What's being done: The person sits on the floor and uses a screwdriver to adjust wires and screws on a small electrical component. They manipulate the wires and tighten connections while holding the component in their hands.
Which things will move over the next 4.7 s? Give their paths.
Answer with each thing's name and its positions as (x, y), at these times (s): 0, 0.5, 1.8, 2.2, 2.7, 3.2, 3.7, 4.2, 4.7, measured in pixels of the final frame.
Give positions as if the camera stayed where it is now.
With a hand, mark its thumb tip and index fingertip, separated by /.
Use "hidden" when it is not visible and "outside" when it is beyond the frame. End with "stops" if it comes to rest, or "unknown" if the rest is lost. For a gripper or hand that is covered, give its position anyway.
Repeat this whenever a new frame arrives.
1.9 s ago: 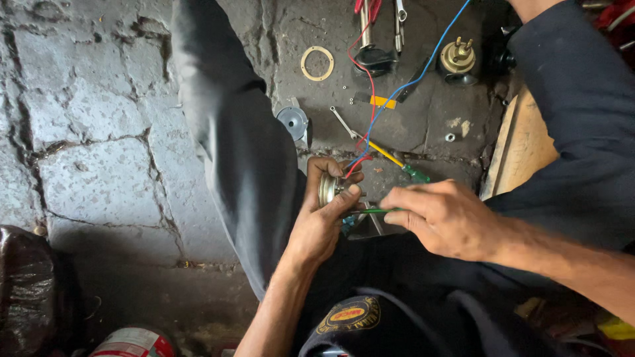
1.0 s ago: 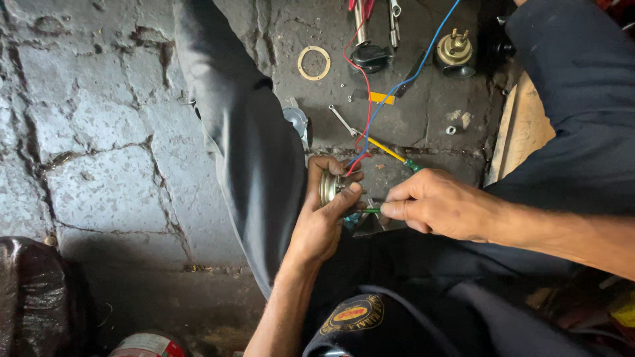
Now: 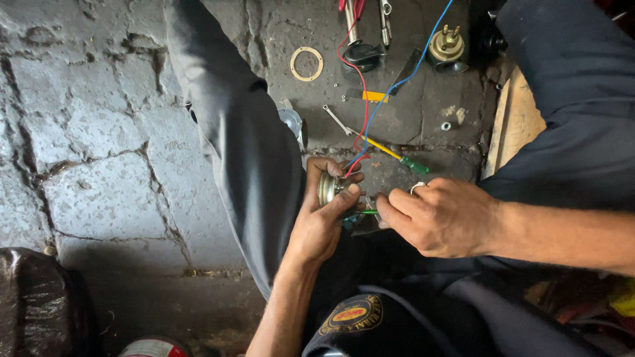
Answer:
round brass horn unit with blue wire: (330, 190) (332, 191) (332, 190) (335, 191) (335, 189) (340, 191) (349, 187) stops
small green screwdriver: (370, 211) (369, 211) (371, 213) (377, 213) (393, 206) (374, 183) (388, 173) (392, 168) (391, 167)
left hand: (355, 189)/(339, 173) (360, 192)/(339, 175) (359, 192)/(340, 175) (362, 194)/(342, 173) (363, 192)/(342, 170) (369, 196)/(348, 173) (373, 196)/(349, 154) (375, 196)/(352, 154) (376, 197)/(355, 155)
right hand: (399, 230)/(385, 198) (405, 232)/(385, 201) (380, 222)/(385, 219) (385, 224)/(393, 219) (395, 220)/(397, 209) (378, 172)/(356, 164) (382, 173)/(361, 165) (372, 172)/(356, 159) (376, 172)/(358, 165)

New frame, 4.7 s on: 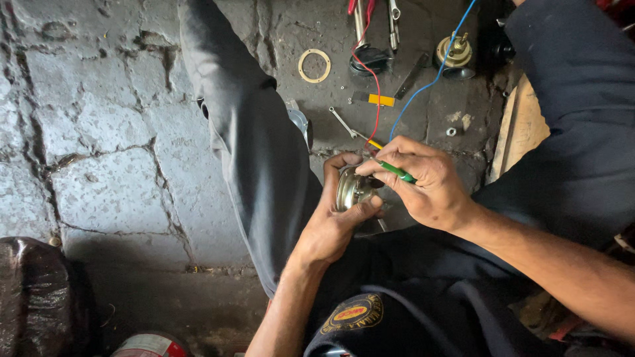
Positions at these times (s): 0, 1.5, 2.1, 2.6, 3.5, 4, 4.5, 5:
round brass horn unit with blue wire: (353, 189) (350, 189) (342, 191) (346, 191) (323, 181) (322, 176) (338, 176) (349, 180)
small green screwdriver: (395, 171) (416, 171) (381, 210) (374, 214) (413, 169) (364, 139) (447, 154) (407, 178)
red wire: (378, 89) (384, 91) (423, 79) (423, 79) (423, 79) (426, 67) (421, 53) (381, 66)
left hand: (379, 200)/(359, 158) (375, 197)/(365, 164) (328, 170)/(347, 150) (341, 171)/(352, 156) (322, 164)/(323, 149) (313, 161)/(319, 151) (297, 160)/(337, 142) (320, 169)/(350, 146)
right hand: (379, 175)/(362, 168) (395, 175)/(383, 160) (398, 227)/(392, 210) (400, 231)/(386, 215) (402, 176)/(403, 158) (375, 136)/(368, 133) (418, 167)/(399, 163) (390, 175)/(373, 167)

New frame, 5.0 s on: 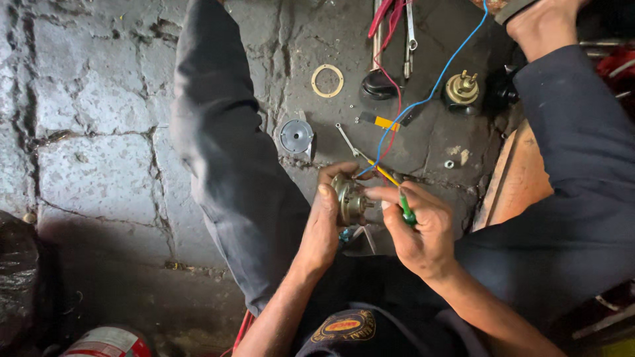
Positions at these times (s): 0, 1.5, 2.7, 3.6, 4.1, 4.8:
small green screwdriver: (406, 207) (400, 210) (404, 201) (403, 203) (401, 204) (372, 230)
red wire: (399, 99) (386, 109) (389, 109) (388, 111) (386, 112) (423, 123)
left hand: (323, 187)/(353, 166) (330, 189)/(359, 172) (335, 189)/(361, 174) (335, 191)/(362, 175) (335, 189)/(362, 176) (309, 177)/(344, 165)
right hand: (389, 201)/(374, 191) (387, 205)/(372, 196) (387, 199)/(369, 187) (386, 199)/(368, 187) (387, 201)/(369, 190) (387, 245)/(384, 227)

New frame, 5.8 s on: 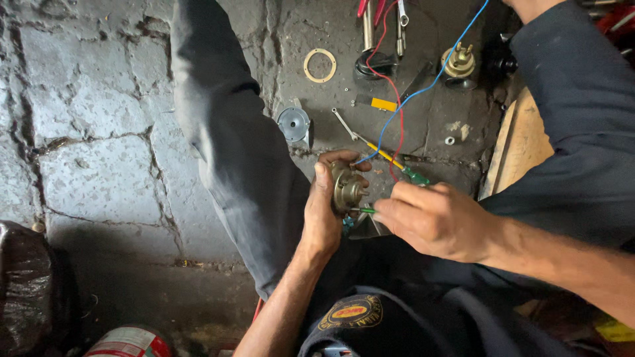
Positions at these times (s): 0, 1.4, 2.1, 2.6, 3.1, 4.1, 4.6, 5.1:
round brass horn unit with blue wire: (346, 189) (353, 189) (353, 190) (353, 191) (354, 192) (304, 185) (293, 185) (289, 192)
small green screwdriver: (367, 210) (377, 168) (379, 170) (377, 172) (379, 171) (418, 144) (403, 139) (422, 145)
red wire: (399, 104) (380, 85) (373, 85) (371, 85) (374, 84) (437, 49) stops
left hand: (316, 166)/(353, 155) (324, 164)/(360, 155) (325, 166)/(361, 157) (325, 166)/(362, 157) (325, 167)/(359, 159) (263, 164)/(307, 151) (247, 164)/(296, 150) (242, 172)/(290, 159)
right hand: (385, 227)/(380, 212) (369, 176)/(363, 160) (370, 175)/(364, 164) (369, 176)/(363, 164) (370, 175)/(363, 163) (413, 160)/(415, 164) (402, 143)/(405, 134) (428, 82)/(432, 84)

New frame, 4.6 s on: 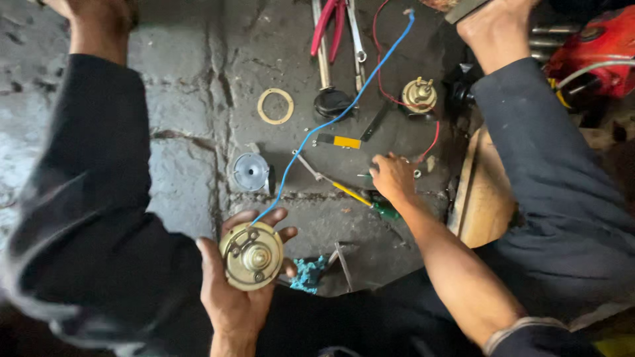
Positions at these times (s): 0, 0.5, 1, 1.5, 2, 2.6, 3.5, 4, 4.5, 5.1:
round brass horn unit with blue wire: (251, 256) (249, 258) (253, 251) (256, 248) (257, 248) (263, 249) outside (429, 315) (416, 310) (378, 324)
small green screwdriver: (370, 175) (390, 180) (390, 180) (390, 180) (390, 180) (390, 180) (390, 180) hidden hidden hidden
hacksaw blade piece with yellow band: (345, 142) (345, 142) (345, 142) (336, 144) (341, 148) (399, 146) (524, 286) outside hidden outside
left hand: (196, 241)/(252, 215) (194, 244)/(249, 218) (203, 237)/(253, 211) (206, 235)/(256, 208) (206, 236)/(255, 209) (208, 233)/(260, 204) (347, 310)/(405, 325) (395, 274)/(440, 257) (393, 262)/(429, 236) outside/(366, 241)
right hand: (371, 169)/(374, 160) (393, 107)/(397, 109) (349, 144)/(351, 137) (344, 153)/(344, 137) (344, 147)/(344, 132) (391, 131)/(405, 125) outside (554, 348)/(570, 346) (484, 313)/(522, 310) (498, 315)/(545, 315)

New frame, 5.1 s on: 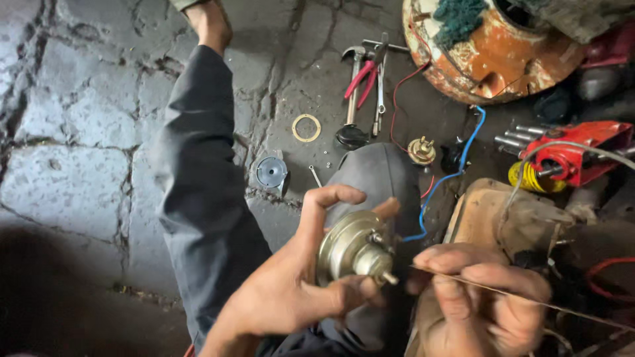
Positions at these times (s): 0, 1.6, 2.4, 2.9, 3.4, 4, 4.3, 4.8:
round brass horn unit with blue wire: (355, 252) (378, 218) (412, 210) hidden hidden (385, 203) (348, 248) (357, 249)
hacksaw blade piece with yellow band: (501, 293) (470, 275) (482, 268) hidden hidden hidden (430, 309) (400, 273)
left hand: (372, 290)/(360, 198) (410, 201)/(406, 181) (447, 202)/(443, 154) (408, 162)/(402, 135) (405, 160)/(400, 135) (384, 196)/(378, 158) (326, 241)/(320, 218) (341, 244)/(329, 223)
right hand: (444, 275)/(476, 274) (424, 233)/(449, 242) (470, 229)/(493, 239) (245, 7)/(257, 5) outside (464, 199)/(465, 191) (414, 311)/(416, 303) (402, 285)/(413, 278)

